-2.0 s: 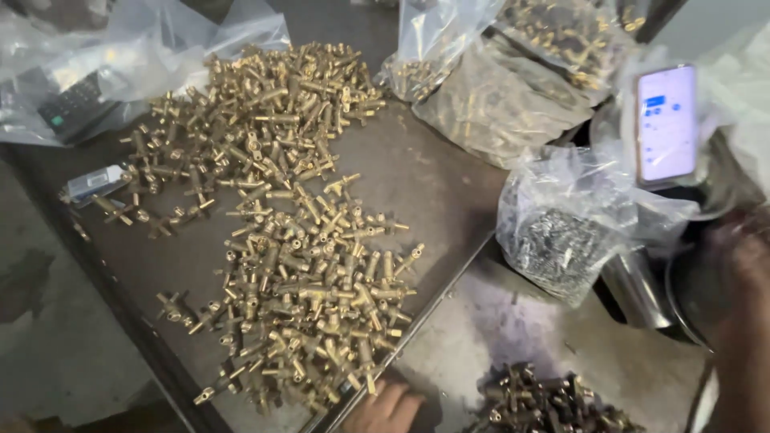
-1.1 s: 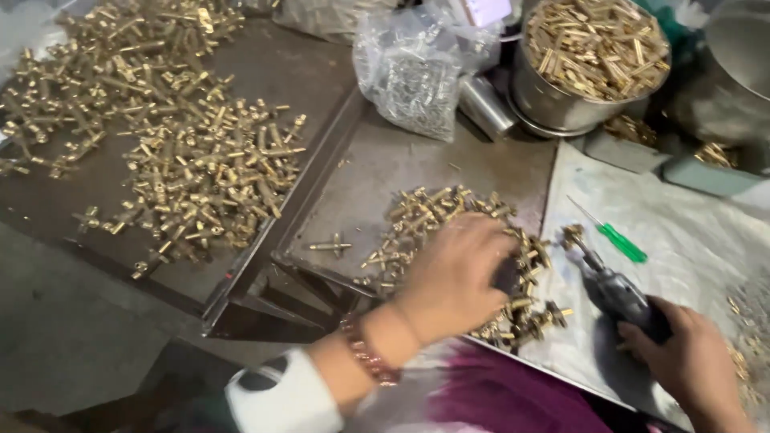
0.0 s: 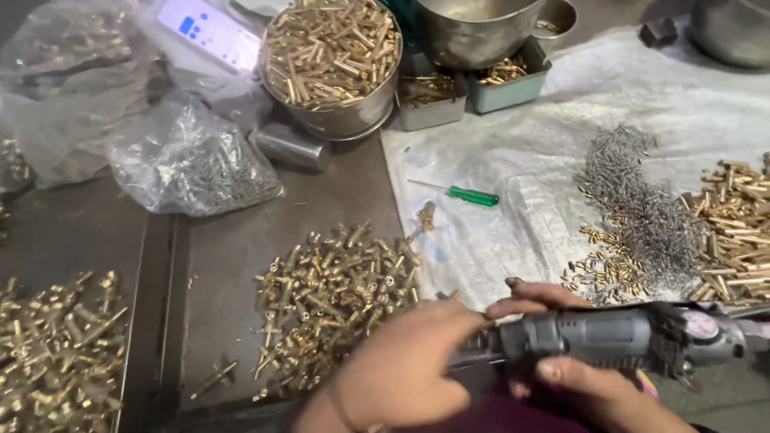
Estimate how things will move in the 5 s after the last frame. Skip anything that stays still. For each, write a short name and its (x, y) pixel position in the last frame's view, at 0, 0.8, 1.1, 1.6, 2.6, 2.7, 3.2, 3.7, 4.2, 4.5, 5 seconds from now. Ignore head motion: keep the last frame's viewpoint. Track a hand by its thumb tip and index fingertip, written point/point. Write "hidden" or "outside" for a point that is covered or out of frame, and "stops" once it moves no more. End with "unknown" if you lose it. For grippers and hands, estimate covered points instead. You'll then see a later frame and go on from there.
grey electric screwdriver: (608, 338) (571, 329) (581, 328) (592, 349) (588, 388) (586, 383) (582, 373) (516, 418) (521, 407) (563, 349) (550, 350)
brass valve fitting: hidden (418, 204) (420, 303) (405, 337) (398, 363) (397, 361) (402, 357) (399, 358) (396, 370) hidden hidden
left hand: (459, 380)/(481, 329) (410, 221)/(430, 210) (419, 270)/(438, 290) (399, 294)/(428, 310) (396, 315)/(423, 344) (397, 314)/(427, 340) (400, 315)/(416, 346) (416, 316)/(438, 342) (405, 327)/(421, 347) (123, 351)/(110, 334) (360, 241)/(364, 226)
right hand: (548, 373)/(515, 294) (516, 347)/(511, 289) (553, 338)/(555, 288) (557, 379)/(546, 306) outside/(544, 351) (553, 427)/(545, 345) (547, 409)/(537, 331) outside (529, 430)/(517, 421) (512, 368)/(517, 324) (506, 356)/(512, 318)

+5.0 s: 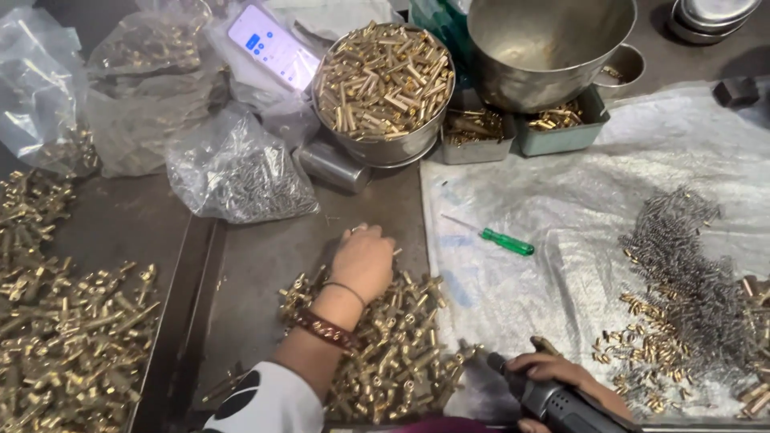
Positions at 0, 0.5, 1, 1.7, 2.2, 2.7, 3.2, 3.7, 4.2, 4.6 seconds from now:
grey electric screwdriver: (571, 411) (594, 405) (601, 398) (583, 368) (541, 400) (543, 397) (548, 418) (515, 429) (519, 410) (503, 420)
brass valve fitting: hidden (432, 358) (428, 354) (415, 353) hidden hidden hidden hidden hidden hidden
brass valve fitting: hidden hidden hidden hidden hidden hidden (372, 386) (365, 387) (190, 300) (65, 239)
brass valve fitting: hidden hidden hidden hidden hidden (274, 283) (274, 283) (274, 283) (274, 283) (295, 276)
left hand: (384, 263)/(390, 248) (434, 318)/(447, 341) (407, 306)/(443, 335) (404, 324)/(427, 327) (289, 316)/(286, 286) (329, 323)/(339, 331) (384, 326)/(417, 360) (392, 340)/(417, 356) (245, 340)/(245, 330) (285, 298)/(283, 286)
right hand: (522, 409)/(532, 369) (642, 377)/(571, 372) (582, 415)/(565, 363) (549, 390)/(535, 329) (544, 402)/(508, 372) (547, 399)/(509, 364) (573, 395)/(528, 382) outside/(524, 425) (549, 412)/(525, 402) outside

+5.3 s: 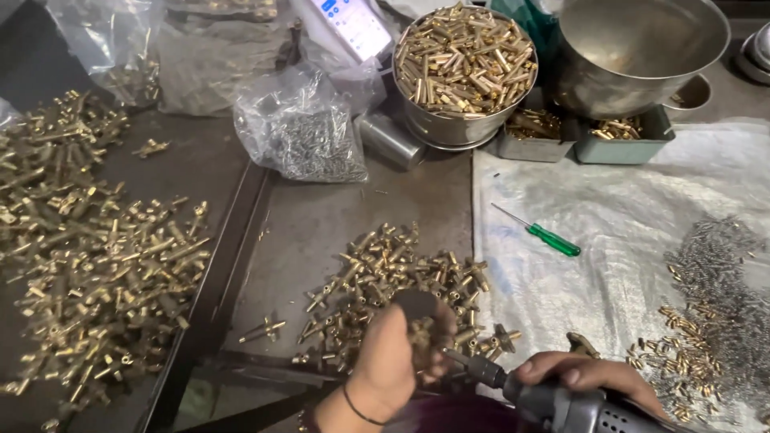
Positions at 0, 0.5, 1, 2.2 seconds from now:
grey electric screwdriver: (590, 413) (607, 409) (600, 413) (594, 411)
brass valve fitting: (422, 338) (435, 346) (440, 356) (273, 287)
left hand: (418, 297)/(443, 329) (407, 281)/(479, 338) (450, 318)/(466, 347) (250, 273)/(272, 252)
right hand: (629, 407)/(570, 375) (633, 402)/(593, 373) (639, 409)/(591, 382) (646, 400)/(583, 387)

